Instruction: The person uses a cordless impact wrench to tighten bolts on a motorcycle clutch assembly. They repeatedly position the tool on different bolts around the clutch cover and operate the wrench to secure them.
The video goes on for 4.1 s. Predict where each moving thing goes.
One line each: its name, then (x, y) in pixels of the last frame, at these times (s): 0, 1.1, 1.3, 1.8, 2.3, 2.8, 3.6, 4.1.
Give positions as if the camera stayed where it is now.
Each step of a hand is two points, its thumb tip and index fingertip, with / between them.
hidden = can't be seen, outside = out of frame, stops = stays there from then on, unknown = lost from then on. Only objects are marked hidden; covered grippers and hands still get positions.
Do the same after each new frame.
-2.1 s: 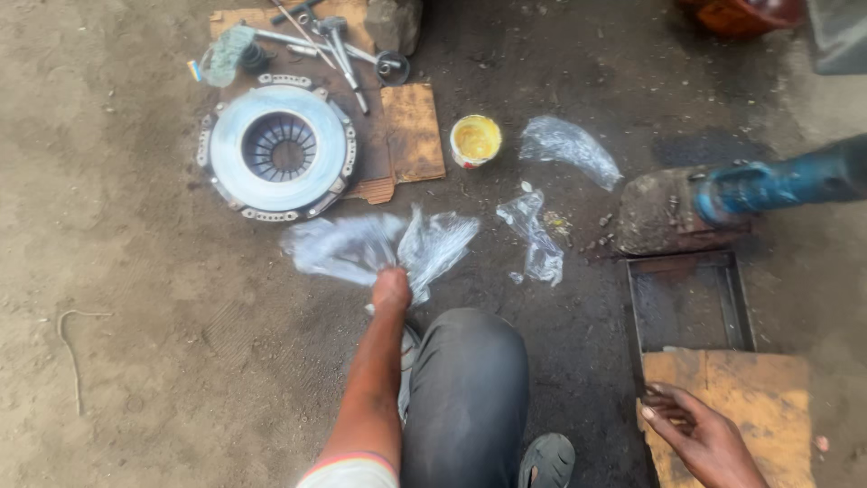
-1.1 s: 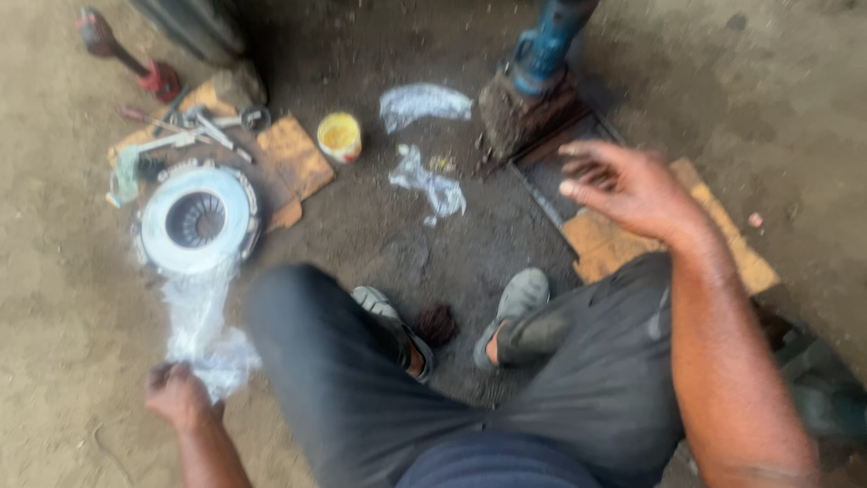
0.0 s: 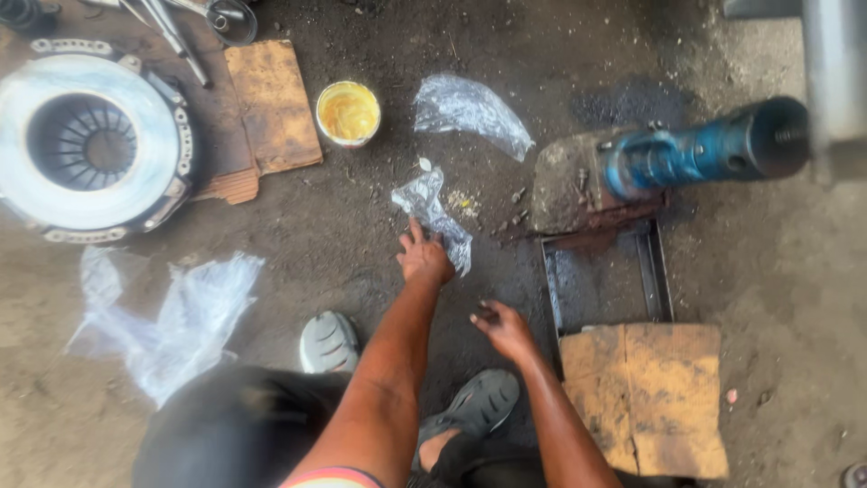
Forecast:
small crumpled plastic wrapper: (433, 214) (443, 277) (388, 244) (207, 135) (196, 236) stops
flat clear plastic pouch: (470, 113) (427, 214) (423, 224) stops
stained cardboard sheet: (642, 396) (642, 396) (642, 396) (642, 396) (650, 400) (639, 398) outside (642, 391)
left hand: (443, 263)/(437, 235) (436, 244)/(424, 222) (405, 203)/(402, 203) (175, 195)/(144, 168) (340, 408)/(331, 378) (342, 419)/(331, 392) (351, 407)/(342, 385) (353, 410)/(346, 390)
right hand: (462, 310)/(474, 292) (485, 325)/(493, 307) (505, 340)/(514, 318) (729, 352)/(741, 323) (618, 453)/(604, 450) (604, 455)/(585, 440) outside (596, 477)/(586, 466)

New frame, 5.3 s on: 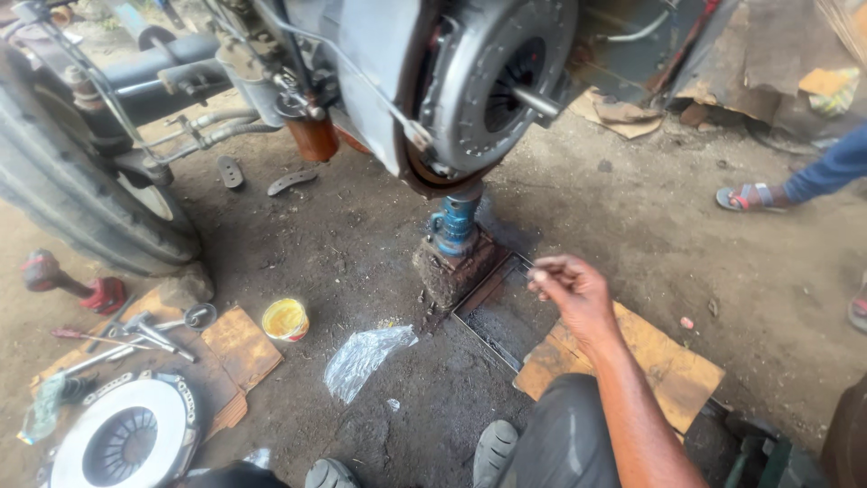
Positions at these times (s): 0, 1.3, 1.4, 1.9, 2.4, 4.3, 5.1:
red cordless impact wrench: hidden (76, 285) (76, 285) (76, 285) (76, 285) (76, 285) (95, 288)
left hand: (203, 440)/(192, 429) outside outside outside outside outside (67, 319)/(58, 329)
right hand: (541, 277)/(539, 268) (452, 318)/(449, 299) (432, 313)/(425, 294) (376, 311)/(364, 287) (300, 282)/(295, 268) (22, 312)/(58, 279) outside/(4, 258)

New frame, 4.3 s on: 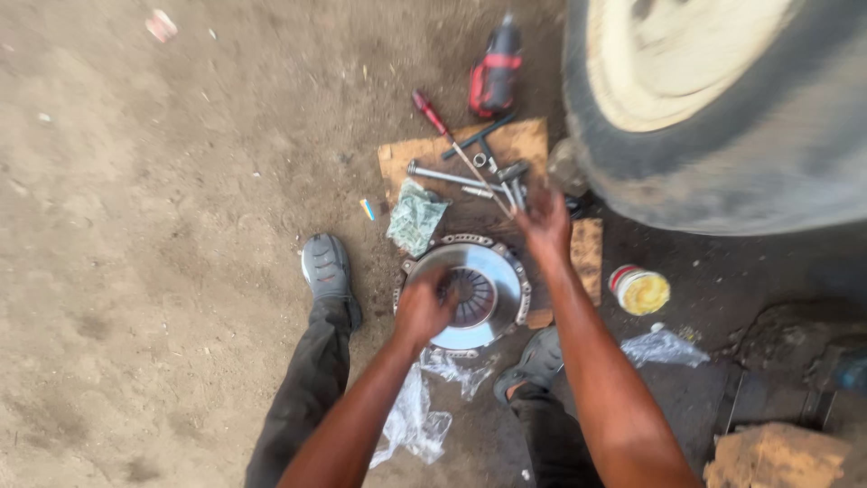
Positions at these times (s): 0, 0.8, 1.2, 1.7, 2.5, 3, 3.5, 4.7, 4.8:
red cordless impact wrench: (496, 70) (517, 117) (546, 277) (583, 405) outside outside outside outside outside
long metal socket: (477, 191) hidden hidden (388, 349) outside outside outside outside outside
left hand: (466, 285)/(460, 258) (482, 158)/(464, 156) (462, 213)/(442, 222) (353, 348)/(355, 322) outside outside outside outside outside
right hand: (497, 192)/(537, 145) (485, 81)/(500, 58) (534, 264)/(531, 256) (595, 471)/(596, 439) outside outside outside outside outside

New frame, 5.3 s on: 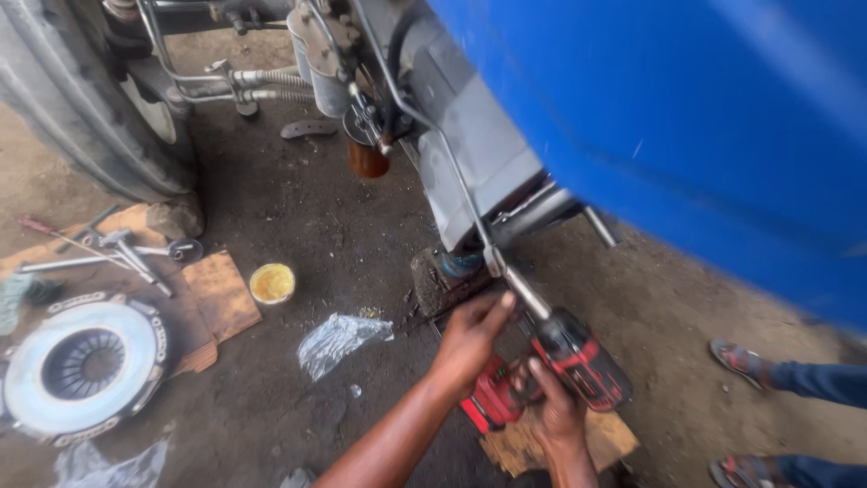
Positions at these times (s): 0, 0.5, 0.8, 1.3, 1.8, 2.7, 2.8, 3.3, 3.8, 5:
red cordless impact wrench: (549, 375) (511, 304) (504, 294) (504, 289) (500, 287) (595, 311) (619, 299) (653, 212) (651, 187) (657, 180)
long metal socket: (526, 293) (484, 225) (479, 218) (477, 215) (475, 219) (591, 230) (627, 217) (671, 137) (663, 110) (661, 105)
left hand: (510, 300)/(519, 308) (487, 238)/(496, 248) (481, 220)/(488, 240) (480, 223)/(488, 236) (477, 226)/(494, 232) (589, 270)/(590, 277) (571, 280)/(573, 279) (469, 334)/(471, 327) (419, 314)/(418, 307) (431, 326)/(428, 318)
right hand: (534, 363)/(534, 354) (489, 295)/(503, 283) (483, 288)/(495, 272) (479, 281)/(488, 272) (477, 286)/(487, 276) (581, 301)/(585, 284) (608, 286)/(613, 272) (647, 202)/(649, 191) (640, 170)/(651, 156) (648, 159)/(653, 143)

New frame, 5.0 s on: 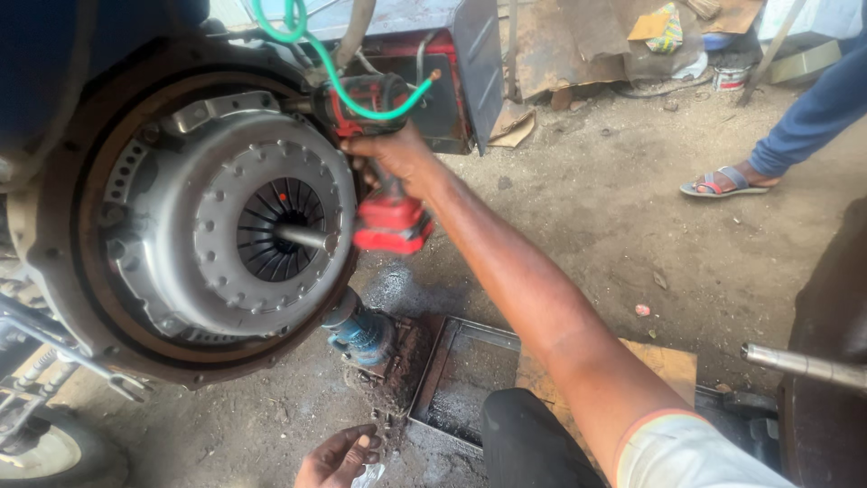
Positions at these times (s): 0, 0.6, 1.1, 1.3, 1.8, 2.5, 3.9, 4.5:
red cordless impact wrench: (379, 149) (372, 123) (378, 139) (378, 137) (381, 137) (382, 152) (420, 294) (419, 278)
long metal socket: (298, 104) hidden hidden hidden hidden (303, 108) (372, 243) (365, 239)
left hand: (365, 438)/(369, 429) (381, 434)/(385, 424) (384, 435)/(387, 427) (382, 435)/(385, 426) (383, 431)/(383, 421) (386, 464)/(381, 438) (383, 481)/(379, 444) outside
right hand: (341, 145)/(344, 129) (352, 147)/(348, 107) (346, 152)/(349, 130) (347, 155)/(349, 127) (350, 154)/(352, 111) (354, 155)/(352, 133) (403, 292)/(412, 281) (402, 288)/(408, 275)

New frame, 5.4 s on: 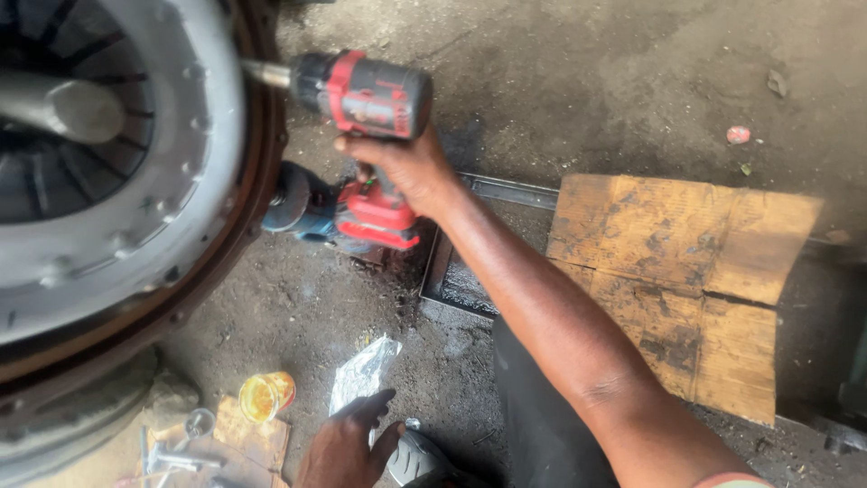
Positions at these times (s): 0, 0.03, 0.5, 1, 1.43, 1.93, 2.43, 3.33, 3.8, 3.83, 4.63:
red cordless impact wrench: (368, 131) (372, 130) (400, 116) (412, 169) (384, 104) (387, 103) (391, 109) outside outside outside outside
long metal socket: (267, 72) (267, 72) (273, 68) (279, 63) (284, 59) (286, 62) (294, 64) outside outside outside outside
left hand: (400, 428)/(391, 386) (401, 427)/(392, 384) (419, 395)/(407, 365) (429, 385)/(418, 358) (417, 409)/(403, 377) (414, 408)/(401, 374) (311, 181)/(340, 165) outside (338, 325)/(358, 283) (343, 322)/(364, 282) (369, 312)/(388, 293)
right hand: (343, 148)/(349, 123) (344, 146)/(350, 121) (382, 125)/(387, 95) (380, 116)/(386, 90) (353, 118)/(357, 81) (356, 127)/(357, 90) (356, 126)/(355, 87) (344, 60)/(339, 3) outside outside outside

